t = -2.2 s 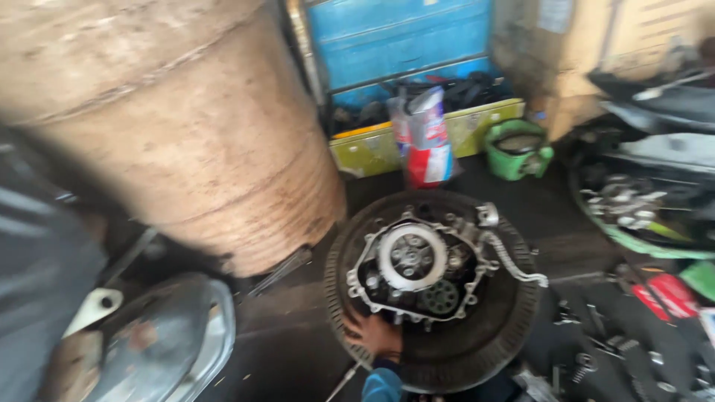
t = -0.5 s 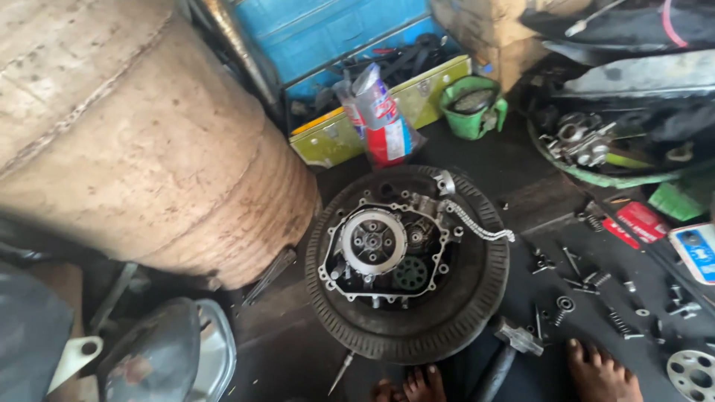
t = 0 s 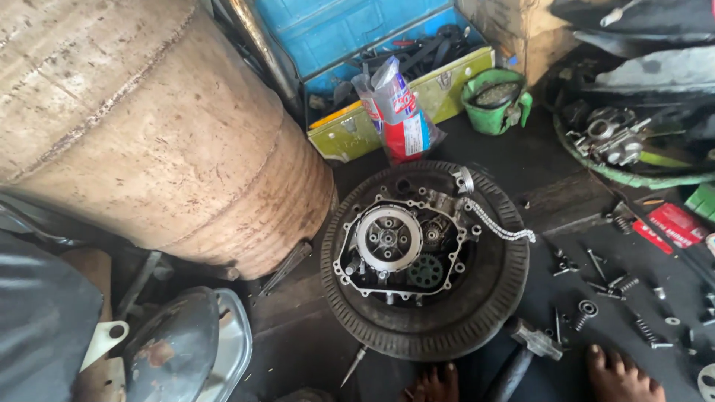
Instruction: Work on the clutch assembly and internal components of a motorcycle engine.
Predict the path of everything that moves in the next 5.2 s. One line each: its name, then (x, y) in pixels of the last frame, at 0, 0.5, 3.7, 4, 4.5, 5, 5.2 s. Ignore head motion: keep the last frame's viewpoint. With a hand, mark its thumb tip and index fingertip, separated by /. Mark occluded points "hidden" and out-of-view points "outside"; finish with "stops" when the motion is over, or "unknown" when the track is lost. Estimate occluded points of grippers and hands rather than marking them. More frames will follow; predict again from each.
right hand: (597, 362)/(597, 347) (596, 364)/(593, 343) (580, 365)/(579, 339) (579, 364)/(579, 340) (582, 367)/(582, 345) stops

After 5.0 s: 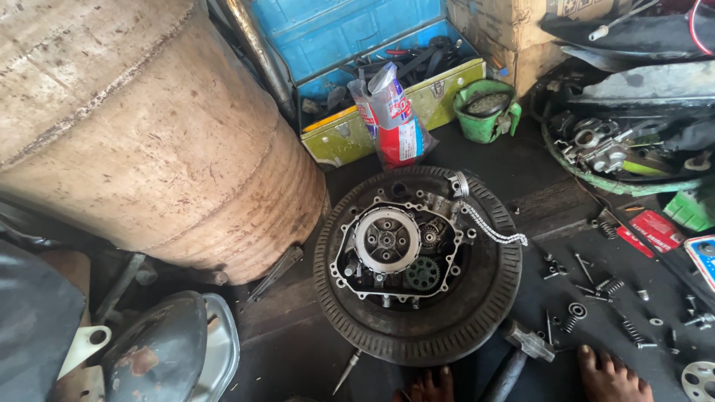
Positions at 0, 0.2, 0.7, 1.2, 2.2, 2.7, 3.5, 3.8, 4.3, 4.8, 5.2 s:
left hand: (444, 369)/(439, 370) (442, 369)/(437, 373) (443, 374)/(437, 373) (440, 374)/(435, 374) (441, 374)/(436, 376) (438, 371)/(433, 380) (439, 371)/(422, 381) (439, 371)/(426, 382) (439, 370)/(428, 383) (443, 372)/(435, 388) (447, 382)/(445, 392)
right hand: (582, 368)/(583, 344) (585, 368)/(583, 345) (587, 370)/(586, 345) (587, 372)/(584, 346) (588, 377)/(584, 347) (589, 374)/(584, 347) (589, 380)/(585, 347) stops

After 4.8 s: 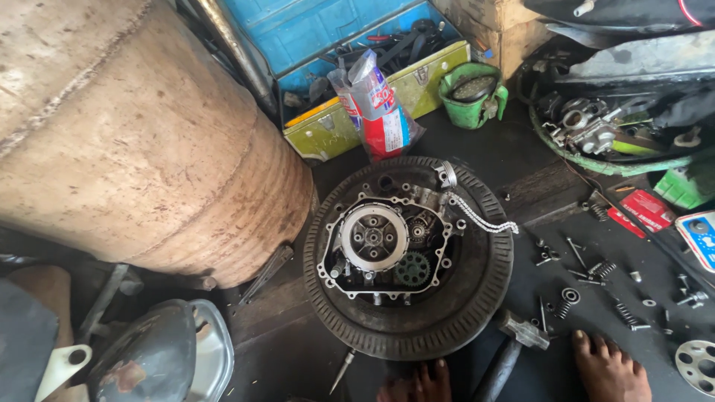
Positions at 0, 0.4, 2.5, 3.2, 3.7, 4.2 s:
steel-headed hammer: (521, 335) (521, 335) (521, 335) (532, 258) (547, 156) (531, 192)
left hand: (438, 362)/(431, 379) (443, 372)/(441, 381) (435, 203)/(410, 215) (425, 199)/(406, 208) (411, 210)/(406, 206) (409, 215)/(406, 204)

